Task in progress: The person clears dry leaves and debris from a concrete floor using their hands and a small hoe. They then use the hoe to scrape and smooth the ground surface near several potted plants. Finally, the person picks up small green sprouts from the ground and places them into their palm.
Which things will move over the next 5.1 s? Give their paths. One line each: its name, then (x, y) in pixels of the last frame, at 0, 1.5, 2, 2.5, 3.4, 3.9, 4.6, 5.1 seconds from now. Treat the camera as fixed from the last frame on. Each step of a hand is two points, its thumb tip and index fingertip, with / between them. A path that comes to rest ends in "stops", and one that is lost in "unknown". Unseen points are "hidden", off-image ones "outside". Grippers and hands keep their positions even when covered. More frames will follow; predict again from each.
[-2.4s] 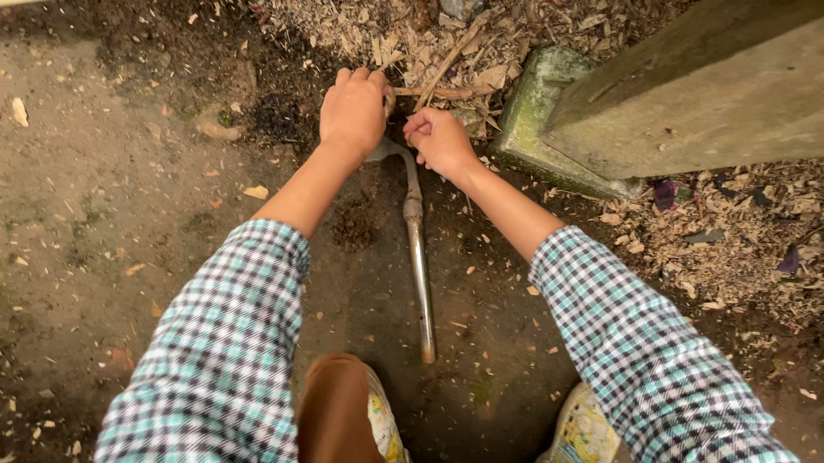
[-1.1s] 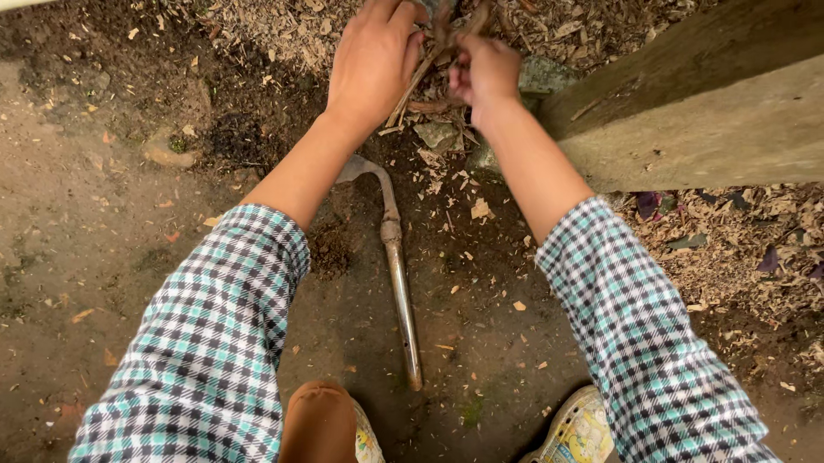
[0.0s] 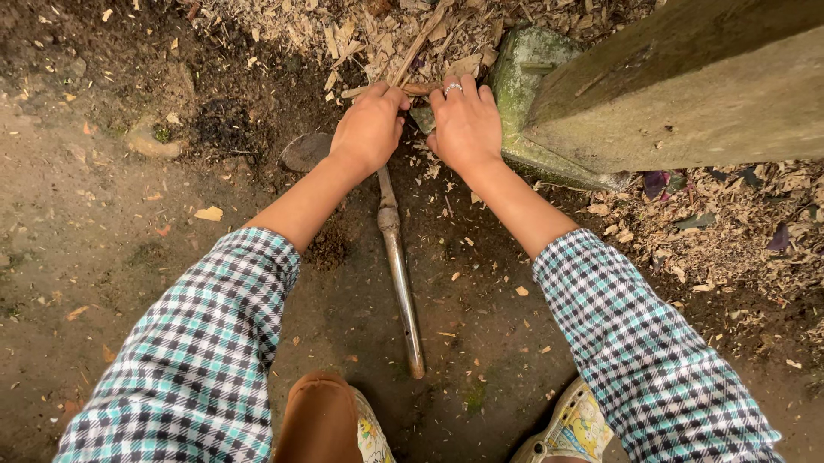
small metal hand hoe: (388, 220) (388, 220) (388, 220) (388, 220) (388, 220) (388, 220) (388, 220) (421, 302)
long dry stick: (422, 40) (422, 40) (425, 16) (442, 10) (467, 0) (467, 0) hidden hidden
short brown stick: (417, 89) (436, 49) (436, 49) (436, 49) (407, 54) hidden hidden hidden
left hand: (397, 122)/(400, 107) (400, 47)/(392, 36) (384, 55)/(379, 46) (415, 18)/outside (369, 52)/(371, 23) (372, 14)/outside (415, 178)/(422, 147) (418, 318)/(420, 298)
right hand: (438, 138)/(443, 103) outside (439, 54)/(437, 14) outside (438, 76)/(432, 62) outside/(448, 20) (443, 182)/(437, 175) (428, 335)/(440, 319)

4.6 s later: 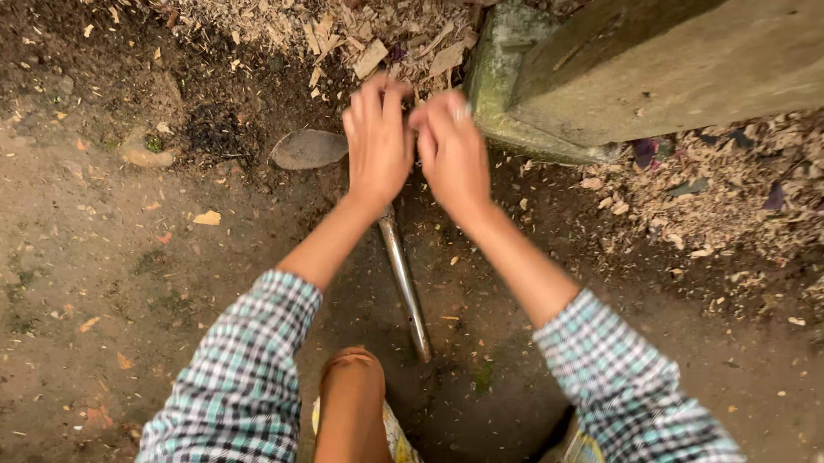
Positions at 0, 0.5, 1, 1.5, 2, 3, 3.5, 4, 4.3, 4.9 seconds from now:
small metal hand hoe: (386, 216) (417, 265) (414, 276) (495, 321) (566, 375) (639, 401) (577, 393) (542, 394) (526, 403) (518, 417)
left hand: (399, 124)/(402, 87) (410, 272)/(410, 252) (435, 305)/(412, 288) (507, 400)/(516, 404) outside (535, 428)/(531, 421) (474, 431)/(467, 433) (430, 419)/(432, 411) (422, 432)/(424, 415) (414, 443)/(414, 424)
right hand: (426, 126)/(418, 119) (423, 287)/(434, 272) (425, 292)/(431, 283) (485, 333)/(485, 338) (539, 389)/(542, 388) (602, 391)/(606, 390) (559, 396)/(544, 388) (537, 399)/(504, 390) (520, 411)/(490, 403) (512, 418)/(482, 412)

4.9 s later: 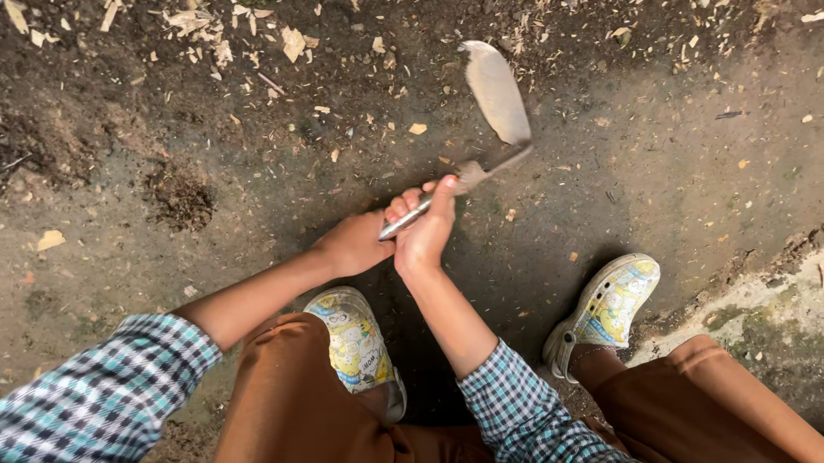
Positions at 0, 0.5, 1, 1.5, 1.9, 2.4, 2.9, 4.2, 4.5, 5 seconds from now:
small metal hand hoe: (469, 175) (445, 155) (490, 173) (505, 183) (499, 181) (502, 169) (496, 166) (488, 188) (484, 189) (475, 185)
left hand: (392, 249)/(390, 235) (390, 254)/(390, 240) (402, 234)/(400, 226) (411, 240)/(406, 234) (408, 239)/(401, 234) (421, 236)/(416, 230) (420, 239)/(420, 235) (407, 247)/(401, 244) (404, 251)/(398, 248) (395, 244)/(391, 239)
right hand: (456, 179)/(429, 190) (440, 173)/(415, 186) (475, 177)/(447, 184) (485, 185)/(460, 189) (481, 180)/(456, 186) (484, 170)/(463, 179) (478, 172)/(459, 180) (472, 191)/(449, 199) (466, 191)/(443, 202) (446, 188)/(434, 196)

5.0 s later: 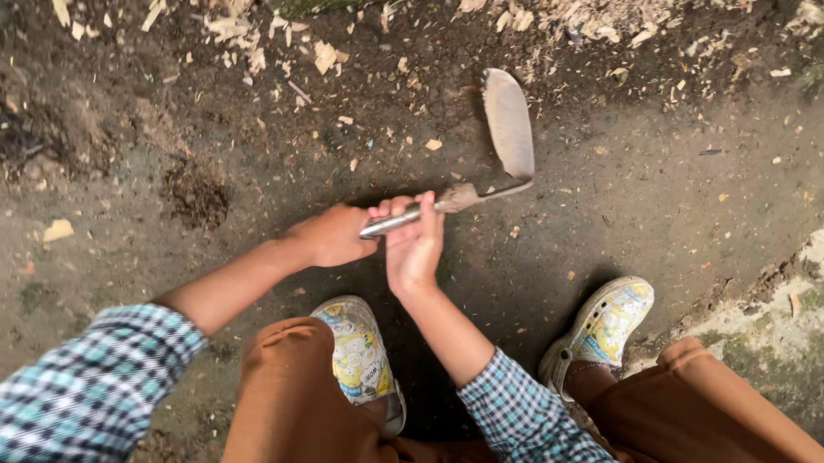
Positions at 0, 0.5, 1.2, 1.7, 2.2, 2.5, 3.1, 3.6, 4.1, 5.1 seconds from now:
small metal hand hoe: (457, 197) (468, 183) (620, 191) (642, 200) (655, 208) (664, 202) (674, 209) (654, 195) (677, 190) (696, 181)
left hand: (369, 245)/(366, 241) (375, 238)/(377, 234) (512, 252)/(510, 238) (558, 266)/(555, 250) (574, 275)/(571, 256) (591, 268)/(587, 248) (591, 267)/(588, 250) (590, 268)/(584, 255) (607, 268)/(598, 255) (604, 275)/(596, 265)
right hand: (429, 195)/(416, 201) (420, 181)/(423, 186) (575, 199)/(575, 199) (639, 210)/(610, 215) (659, 218)/(626, 221) (669, 212)/(637, 216) (671, 212)/(637, 217) (661, 202)/(626, 211) (680, 199)/(645, 207) (699, 190)/(664, 198)

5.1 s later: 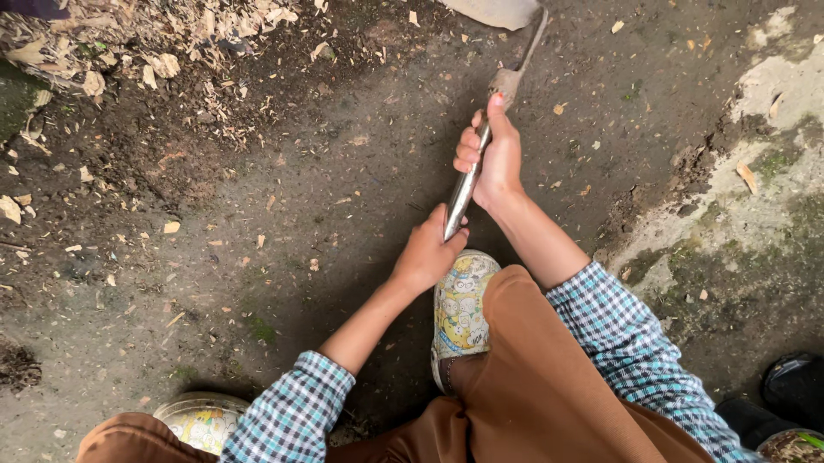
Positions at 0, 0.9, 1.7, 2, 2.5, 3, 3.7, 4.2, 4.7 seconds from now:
small metal hand hoe: (503, 86) (412, 115) (361, 157) (380, 149) (440, 104) (491, 0) outside outside outside
left hand: (464, 229)/(457, 220) (426, 246)/(426, 244) (390, 280)/(393, 279) (390, 276)/(391, 274) (435, 242)/(430, 236) (454, 142)/(435, 140) (413, 58)/(386, 46) (413, 43)/(399, 44) (418, 101)/(411, 84)
right hand: (510, 95)/(485, 121) (407, 133)/(400, 162) (350, 179)/(351, 204) (366, 173)/(361, 199) (426, 121)/(420, 147) (477, 11)/(463, 43) outside outside outside

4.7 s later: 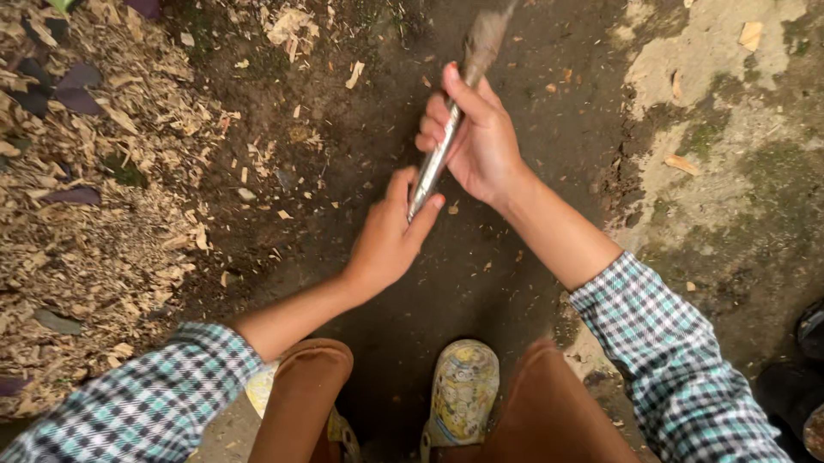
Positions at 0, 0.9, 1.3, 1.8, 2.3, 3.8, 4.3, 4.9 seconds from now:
small metal hand hoe: (483, 41) (488, 74) (498, 71) (509, 57) (494, 68) (494, 24) (495, 27) (479, 34)
left hand: (440, 200)/(424, 181) (456, 226)/(442, 205) (451, 234)/(442, 212) (447, 225)/(437, 208) (450, 237)/(437, 224) (451, 213)/(439, 197) (456, 220)/(442, 205) (460, 222)/(444, 213)
right hand: (456, 66)/(451, 83) (484, 79)/(462, 115) (495, 78)/(470, 112) (502, 65)/(473, 100) (490, 73)/(466, 111) (478, 35)/(460, 78) (475, 38)/(464, 80) (463, 45)/(459, 85)

